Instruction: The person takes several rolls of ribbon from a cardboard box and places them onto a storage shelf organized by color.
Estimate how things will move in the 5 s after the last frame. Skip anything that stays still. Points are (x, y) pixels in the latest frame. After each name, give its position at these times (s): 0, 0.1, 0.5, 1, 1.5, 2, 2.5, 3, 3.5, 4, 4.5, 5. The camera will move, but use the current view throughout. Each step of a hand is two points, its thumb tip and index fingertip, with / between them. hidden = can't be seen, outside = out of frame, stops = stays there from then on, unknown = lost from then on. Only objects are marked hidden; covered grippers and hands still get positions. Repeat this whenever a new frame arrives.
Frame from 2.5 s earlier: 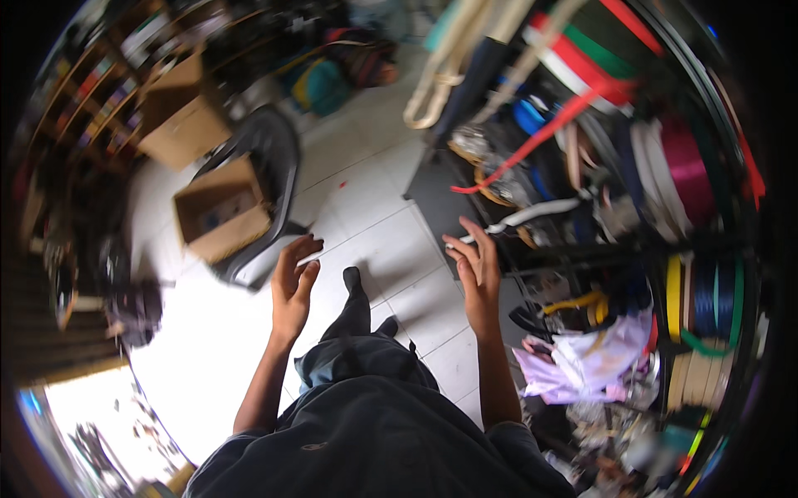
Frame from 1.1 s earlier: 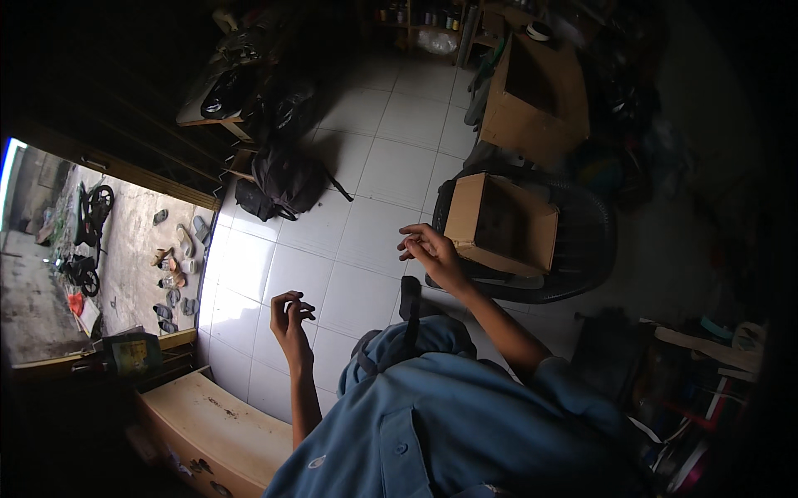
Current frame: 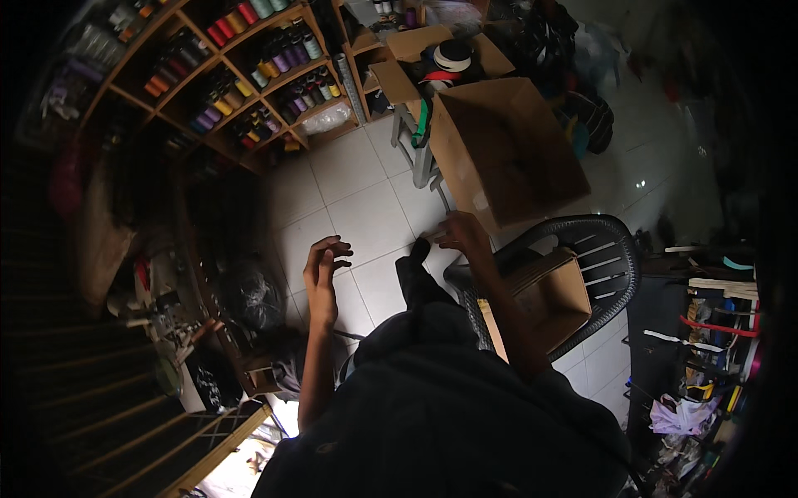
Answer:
black and cream ribbon rolls: (451, 56) (451, 56) (451, 56) (455, 58) (453, 65) (442, 33) (469, 54) (460, 92) (466, 86) (456, 50) (442, 59) (417, 60)
left hand: (328, 250)/(339, 241) (330, 226)/(342, 219) (382, 92)/(391, 97) (444, 57)/(444, 74) (441, 69)/(439, 79) (422, 49)/(450, 41) (442, 66)/(443, 68) (448, 95)/(471, 82) (447, 80)/(459, 73) (444, 57)/(444, 57) (457, 53)/(464, 52) (472, 70)/(476, 75)
right hand: (457, 226)/(448, 217) (457, 203)/(449, 195) (461, 111)/(459, 110) (464, 68)/(473, 83) (450, 70)/(466, 88) (433, 46)/(460, 44) (472, 50)/(488, 71) (485, 122)/(475, 123) (466, 93)/(497, 117) (459, 53)/(480, 69) (446, 66)/(460, 75) (417, 65)/(443, 74)

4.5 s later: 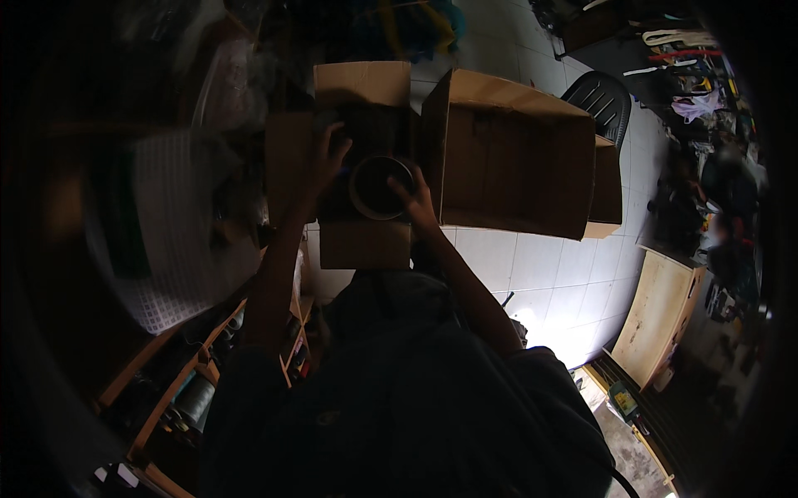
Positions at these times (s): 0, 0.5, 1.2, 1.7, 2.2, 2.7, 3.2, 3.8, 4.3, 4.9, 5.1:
black and cream ribbon rolls: (382, 187) (349, 208) (356, 200) (356, 196) (369, 200) (507, 317) (544, 407) (574, 407) (631, 369) (679, 334) (695, 307)
large brown ribbon roll: (370, 132) (370, 132) (370, 132) (370, 132) (369, 138) (443, 260) (522, 365) (572, 369) (625, 333) (669, 304) (684, 282)
left hand: (352, 141)/(347, 125) (355, 113)/(361, 109) (340, 115)/(344, 111) (334, 136)/(324, 127) (346, 140)/(334, 135) (422, 238)/(417, 219) (524, 334)/(519, 329) (582, 345)/(576, 338) (629, 308)/(626, 307) (669, 295)/(669, 285) (682, 275)/(682, 268)
right hand: (389, 182)/(396, 160) (348, 209)/(364, 169) (352, 199)/(372, 159) (356, 194)/(375, 158) (380, 200)/(393, 172) (513, 317)/(473, 272) (527, 404)/(521, 377) (558, 408)/(560, 383) (615, 372)/(619, 349) (671, 336)/(670, 322) (688, 306)/(686, 296)

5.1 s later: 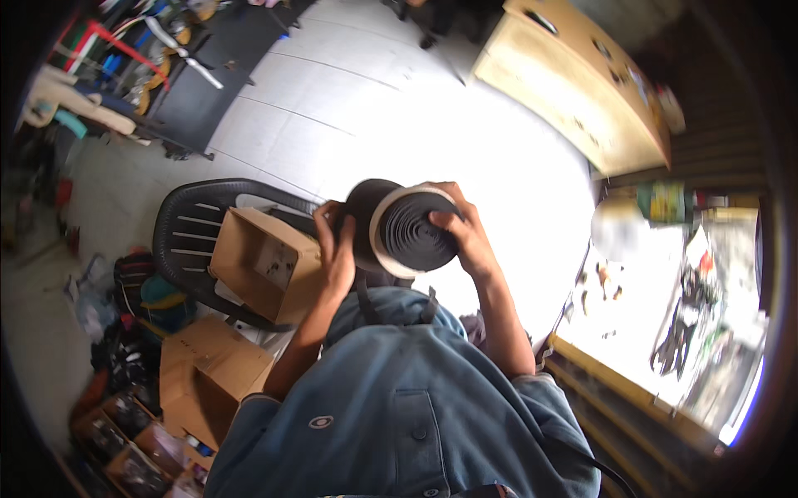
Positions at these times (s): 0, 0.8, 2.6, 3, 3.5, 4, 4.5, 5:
black and cream ribbon rolls: (415, 230) (220, 21) hidden hidden hidden hidden hidden hidden
large brown ribbon roll: (367, 214) (243, 51) hidden hidden hidden hidden hidden hidden
left hand: (348, 218)/(341, 207) (216, 44)/(207, 55) unknown
right hand: (432, 218)/(422, 195) (232, 7)/(236, 13) unknown

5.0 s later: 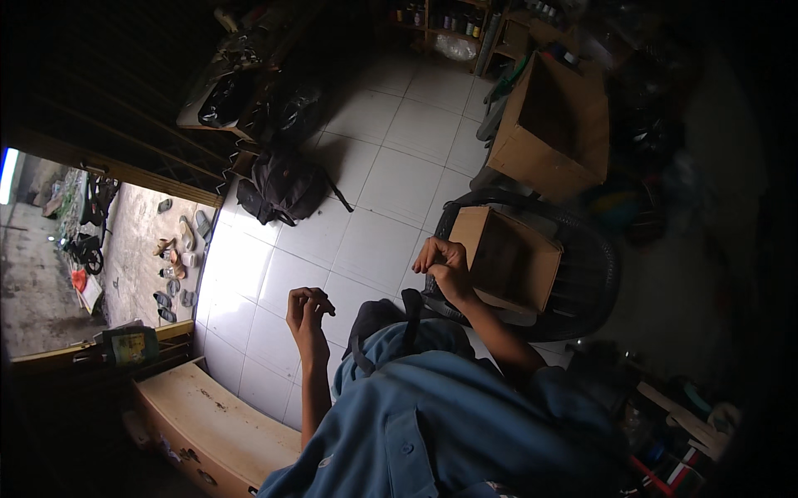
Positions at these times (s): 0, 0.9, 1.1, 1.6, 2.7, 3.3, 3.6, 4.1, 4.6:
left hand: (314, 296)/(314, 296) (429, 40)/(428, 40) (448, 34)/(447, 33) (518, 28)/(520, 31) (541, 57)/(555, 62) (555, 35)/(563, 45) (567, 26)/(568, 45) (562, 43)/(562, 47) (546, 44)/(545, 52)
right hand: (429, 266)/(430, 265) (464, 86)/(463, 84) (486, 70)/(485, 68) (542, 62)/(542, 62) (552, 61)/(558, 66) (558, 46)/(554, 55) (565, 49)/(556, 52) (560, 47)/(557, 58) (544, 39)/(547, 52)

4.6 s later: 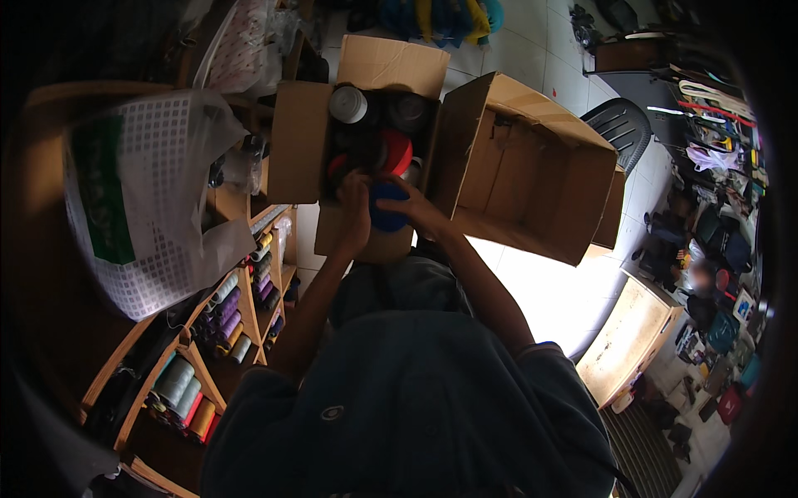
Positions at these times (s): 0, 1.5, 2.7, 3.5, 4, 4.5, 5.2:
grey ribbon roll: (348, 103) (407, 187) (426, 184) (419, 185) (416, 182) (429, 211) hidden
black ribbon roll: hidden hidden hidden hidden (370, 143) (416, 191) (427, 226)
left hand: (364, 185)/(365, 174) (402, 210)/(422, 155) (348, 135)/(351, 97) (361, 127)/(337, 102) (378, 143)/(366, 116) (409, 188)/(401, 158) (411, 229)/(402, 200)
right hand: (377, 204)/(376, 177) (433, 159)/(391, 161) (449, 164)/(413, 165) (443, 164)/(408, 165) (441, 162)/(405, 161) (443, 169)/(408, 165) (452, 224)/(429, 199)

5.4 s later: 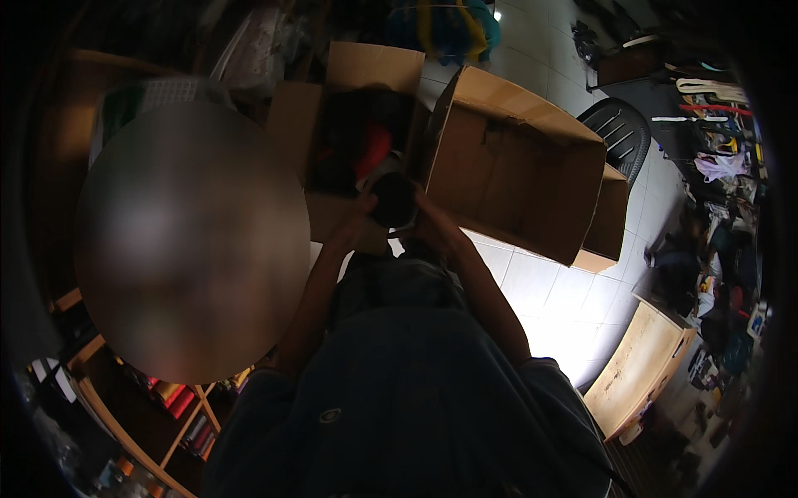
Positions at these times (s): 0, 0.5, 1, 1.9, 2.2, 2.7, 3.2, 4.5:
grey ribbon roll: hidden hidden (409, 189) hidden hidden (582, 388) (648, 374) (737, 267)
black ribbon roll: (393, 199) (398, 188) (429, 204) (501, 335) (526, 375) (589, 386) (655, 368) (742, 260)
small dark brown ribbon roll: (389, 106) (389, 106) (388, 113) (504, 319) (533, 365) (595, 381) (660, 362) (746, 252)
left hand: (377, 195)/(376, 178) (356, 159)/(380, 150) (395, 123)/(405, 99) (502, 346)/(538, 350) (525, 384)/(552, 389) (573, 405)/(621, 370) (650, 382)/(673, 356) (743, 276)/(749, 256)
right hand: (414, 193)/(400, 180) (424, 184)/(401, 167) (455, 208)/(430, 181) (513, 332)/(504, 291) (538, 380)/(535, 341) (596, 398)/(595, 368) (655, 381)/(650, 356) (727, 270)/(732, 261)

